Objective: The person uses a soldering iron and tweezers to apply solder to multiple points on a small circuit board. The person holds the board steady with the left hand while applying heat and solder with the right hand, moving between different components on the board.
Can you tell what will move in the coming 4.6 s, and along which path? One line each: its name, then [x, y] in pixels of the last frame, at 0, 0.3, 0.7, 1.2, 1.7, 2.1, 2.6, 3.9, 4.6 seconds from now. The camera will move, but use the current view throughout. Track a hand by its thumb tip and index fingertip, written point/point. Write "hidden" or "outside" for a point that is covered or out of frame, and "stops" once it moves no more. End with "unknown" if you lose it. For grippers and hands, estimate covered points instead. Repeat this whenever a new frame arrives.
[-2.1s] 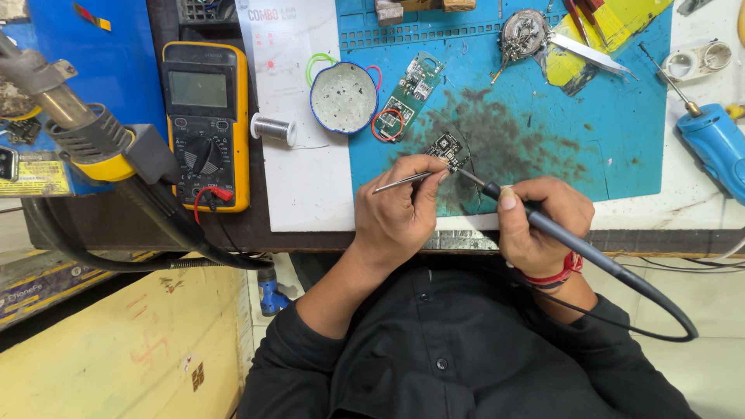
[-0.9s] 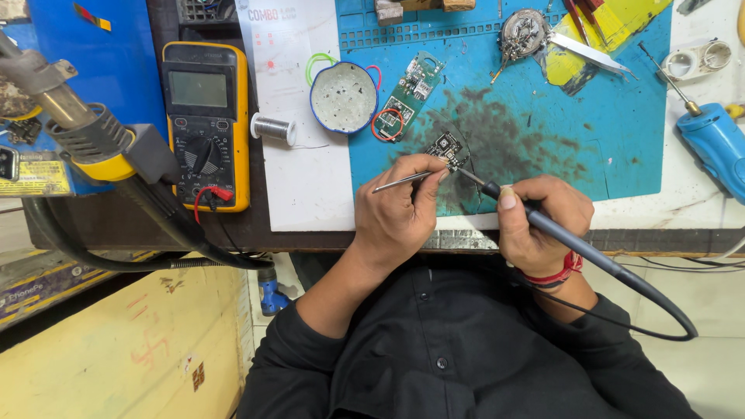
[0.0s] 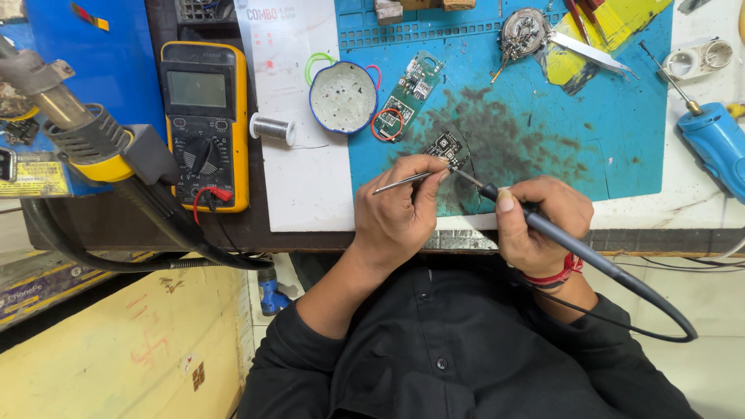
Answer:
grey soldering iron: [559, 235] [558, 237] [559, 232] [557, 234] [555, 235] [556, 232] [546, 233] [544, 241] [543, 241]

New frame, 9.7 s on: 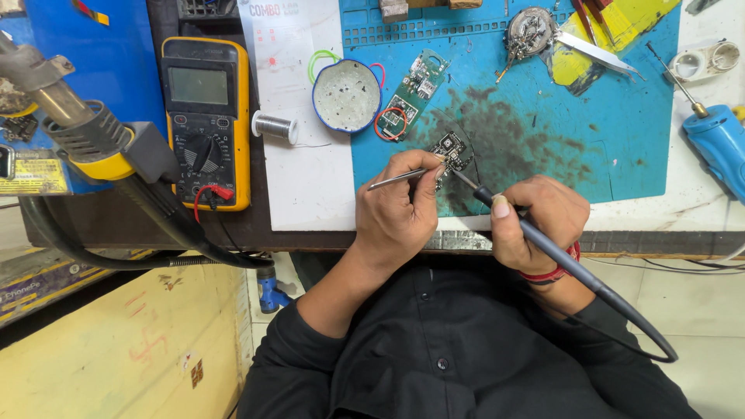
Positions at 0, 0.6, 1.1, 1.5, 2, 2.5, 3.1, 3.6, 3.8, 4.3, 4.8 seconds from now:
grey soldering iron: [548, 246] [547, 247] [542, 244] [541, 244] [542, 230] [483, 199] [559, 241] [555, 241] [555, 240] [551, 244] [549, 244]
metal tweezers: [405, 176] [405, 175] [405, 175] [405, 174] [372, 178] [372, 182] [401, 191] stops
left hand: [438, 168]/[432, 163] [437, 168]/[432, 162] [437, 167]/[432, 162] [438, 167]/[432, 163] [417, 167]/[410, 159] [414, 174]/[405, 164] [437, 181]/[428, 173] stops
right hand: [497, 195]/[508, 202] [498, 196]/[509, 202] [497, 195]/[507, 201] [494, 193]/[504, 200] [502, 177]/[498, 161] [451, 180]/[472, 139] [503, 198]/[508, 196] [495, 198]/[505, 202] stops

